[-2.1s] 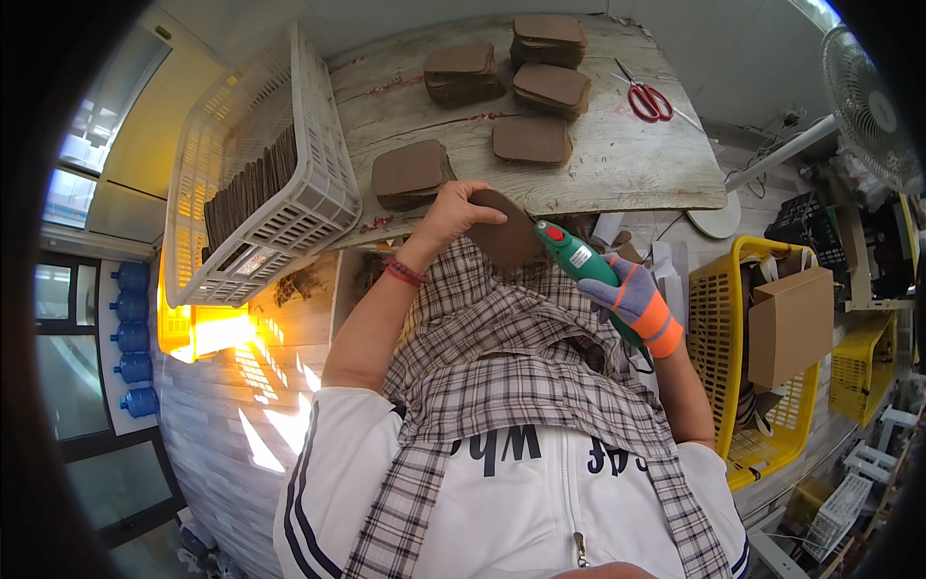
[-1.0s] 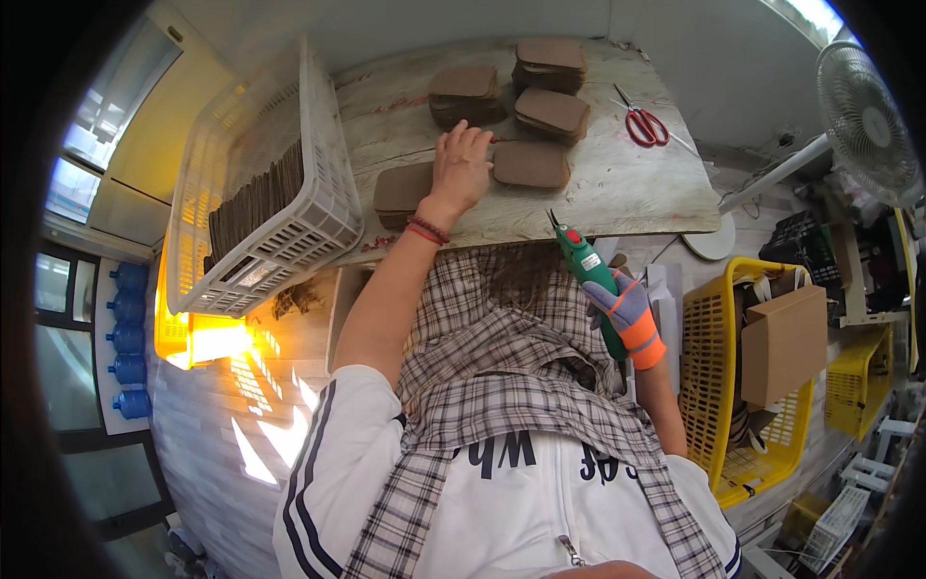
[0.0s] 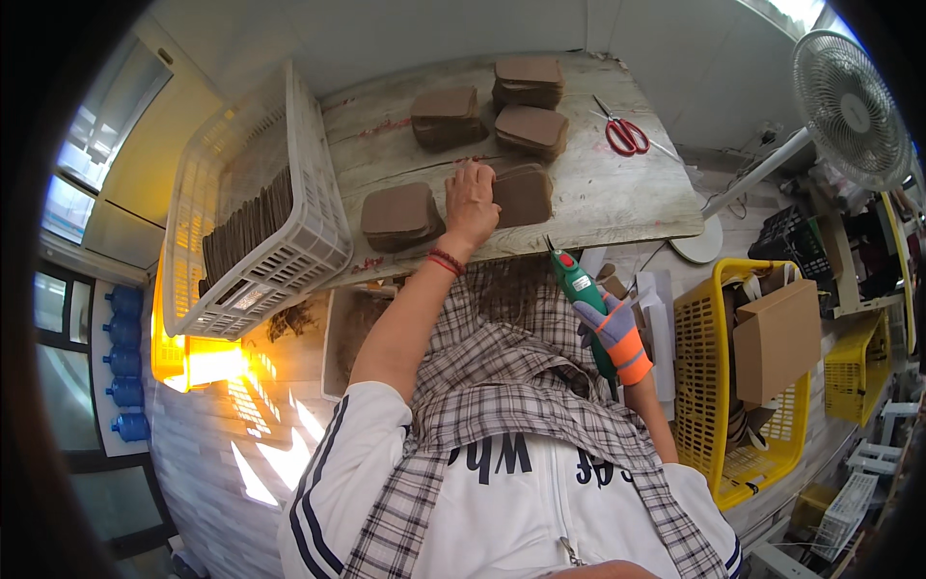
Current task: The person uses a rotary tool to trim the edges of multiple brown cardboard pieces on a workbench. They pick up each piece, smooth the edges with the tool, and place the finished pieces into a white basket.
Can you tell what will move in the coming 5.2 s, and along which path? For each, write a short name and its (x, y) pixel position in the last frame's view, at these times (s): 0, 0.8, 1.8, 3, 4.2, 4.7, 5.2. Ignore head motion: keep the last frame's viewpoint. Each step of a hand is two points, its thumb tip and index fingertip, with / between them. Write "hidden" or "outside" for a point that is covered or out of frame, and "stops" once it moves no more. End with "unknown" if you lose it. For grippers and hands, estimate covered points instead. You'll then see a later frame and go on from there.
green electric trimming tool: (582, 288) (579, 286) (587, 246) (585, 274) (566, 293) (555, 286) (572, 280)
brown cardboard piece: (518, 198) (518, 205) (525, 179) (508, 234) (493, 265) (500, 287) (387, 198)
left hand: (495, 205)/(493, 178) (503, 218)/(487, 209) (527, 197)/(522, 183) (492, 242)/(500, 221) (487, 248)/(488, 237) (501, 269)/(506, 252) (373, 192)/(362, 175)
right hand: (576, 305)/(580, 303) (574, 301)/(578, 299) (580, 262)/(580, 260) (584, 298)/(589, 285) (568, 314)/(572, 307) (554, 306)/(560, 299) (574, 302)/(577, 297)

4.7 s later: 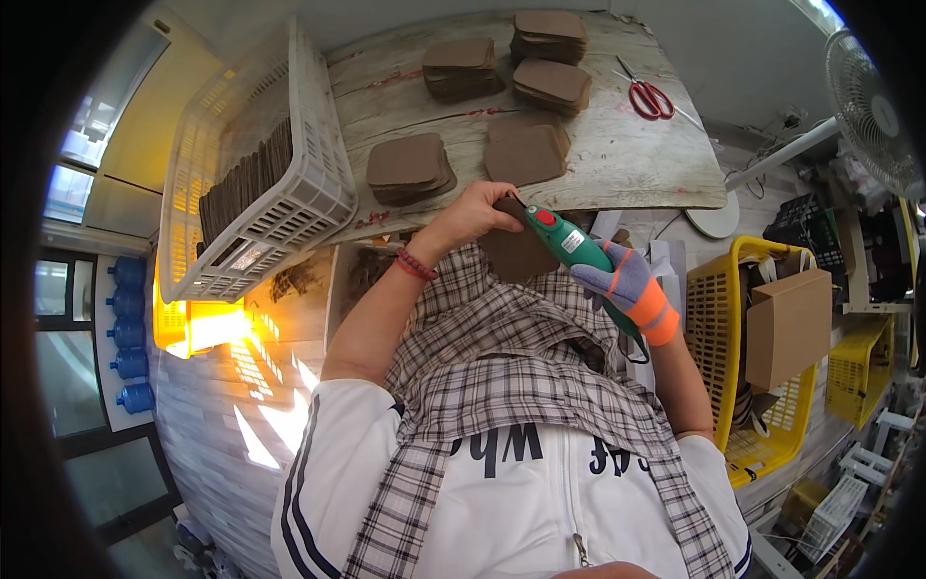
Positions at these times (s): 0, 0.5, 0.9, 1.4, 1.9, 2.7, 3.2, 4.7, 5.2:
green electric trimming tool: (574, 248) (592, 243) (599, 247) (606, 236) (606, 223) (636, 217) (615, 242) (588, 260) (571, 264)
brown cardboard piece: (515, 246) (398, 149) (395, 156) stops
brown cardboard piece: (524, 153) (524, 153) (529, 153) (529, 137) (549, 128) (571, 167) (545, 190) (528, 248) (528, 267)
left hand: (517, 226)/(524, 209) (382, 143)/(370, 125) (503, 164)/(503, 130) (526, 157)/(514, 145) (548, 149)/(544, 139) (559, 188)/(557, 168) (529, 203)/(534, 175) (530, 228)/(534, 218) (514, 243)/(529, 220)
right hand: (573, 270)/(579, 262) (593, 266)/(596, 262) (597, 267)/(600, 264) (599, 254)/(603, 252) (598, 241)/(601, 240) (628, 238)/(630, 235) (610, 267)/(616, 250) (591, 284)/(595, 273) (568, 292)/(574, 277)

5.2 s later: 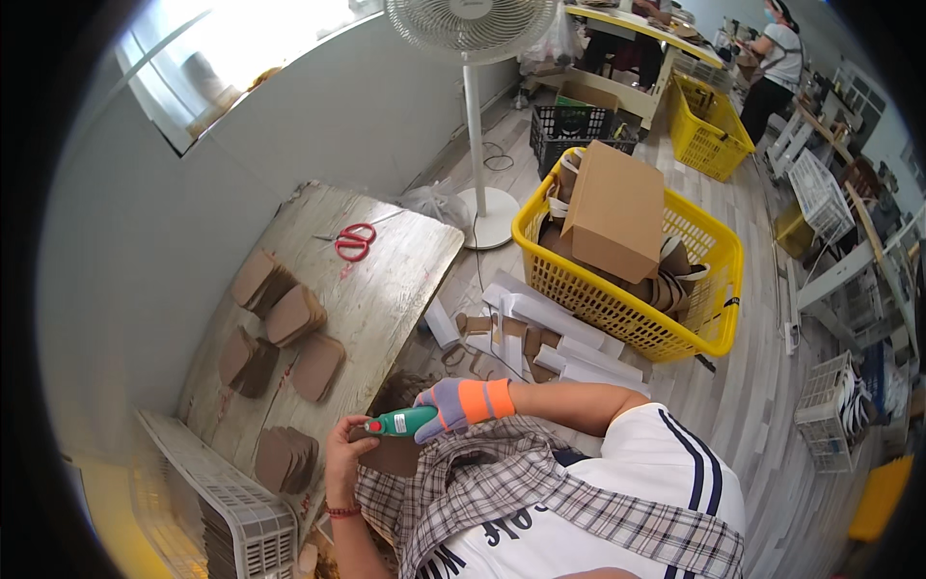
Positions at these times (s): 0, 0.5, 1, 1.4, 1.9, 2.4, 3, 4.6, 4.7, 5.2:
green electric trimming tool: (409, 421) (404, 426) (412, 401) (419, 397) (424, 391) (426, 392) (424, 389) (411, 359) (411, 359) (427, 373)
brown cardboard piece: (391, 453) (394, 458) (277, 440) (278, 435) (274, 444) stops
brown cardboard piece: (317, 366) (317, 366) (317, 366) (317, 366) (317, 366) (324, 361) (321, 363) (372, 368) (372, 368) (369, 388)
left hand: (377, 442)/(369, 419) (381, 447)/(363, 411) (261, 447)/(251, 440) (258, 450)/(245, 440) (316, 376)/(301, 360) (327, 387)/(302, 368) (332, 378)/(322, 383) (373, 381)/(367, 366) (373, 382)/(367, 368) (360, 402)/(356, 386)
right hand: (423, 441)/(425, 421) (415, 445)/(423, 432) (419, 424)/(424, 405) (422, 420)/(432, 404) (429, 411)/(437, 398) (431, 412)/(438, 399) (429, 405)/(434, 394) (416, 376)/(422, 371) (417, 376)/(423, 371) (438, 391)/(440, 378)

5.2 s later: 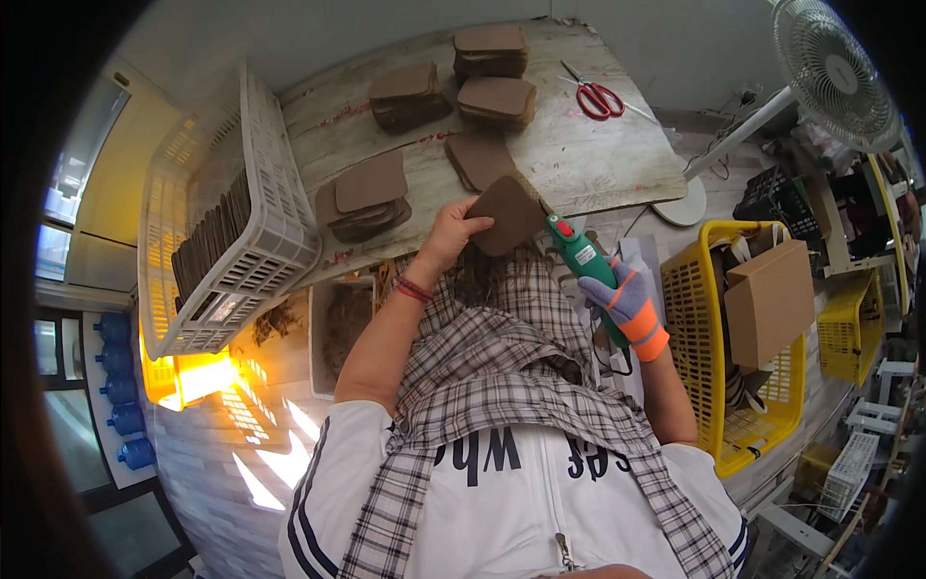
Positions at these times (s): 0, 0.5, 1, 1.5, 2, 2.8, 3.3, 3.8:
green electric trimming tool: (584, 258) (576, 258) (571, 270) (561, 276) (551, 269) (579, 257) (573, 264) (569, 264)
brown cardboard piece: (506, 216) (508, 242) (485, 238) (490, 251) (495, 276) (362, 176) stops
brown cardboard piece: (482, 156) (482, 156) (482, 156) (482, 156) (482, 156) (482, 156) (493, 174) (495, 174)
left hand: (493, 220)/(501, 204) (496, 243)/(507, 229) (476, 223)/(474, 211) (489, 234)/(487, 224) (501, 257)/(505, 245) (493, 171)/(478, 149) (475, 194)/(463, 167) (485, 189)/(465, 168)
right hand: (582, 281)/(587, 272) (571, 281)/(577, 271) (572, 293)/(573, 284) (563, 299)/(566, 290) (552, 293)/(555, 283) (577, 278)/(579, 275) (570, 283)/(575, 283) (565, 281)/(570, 281)

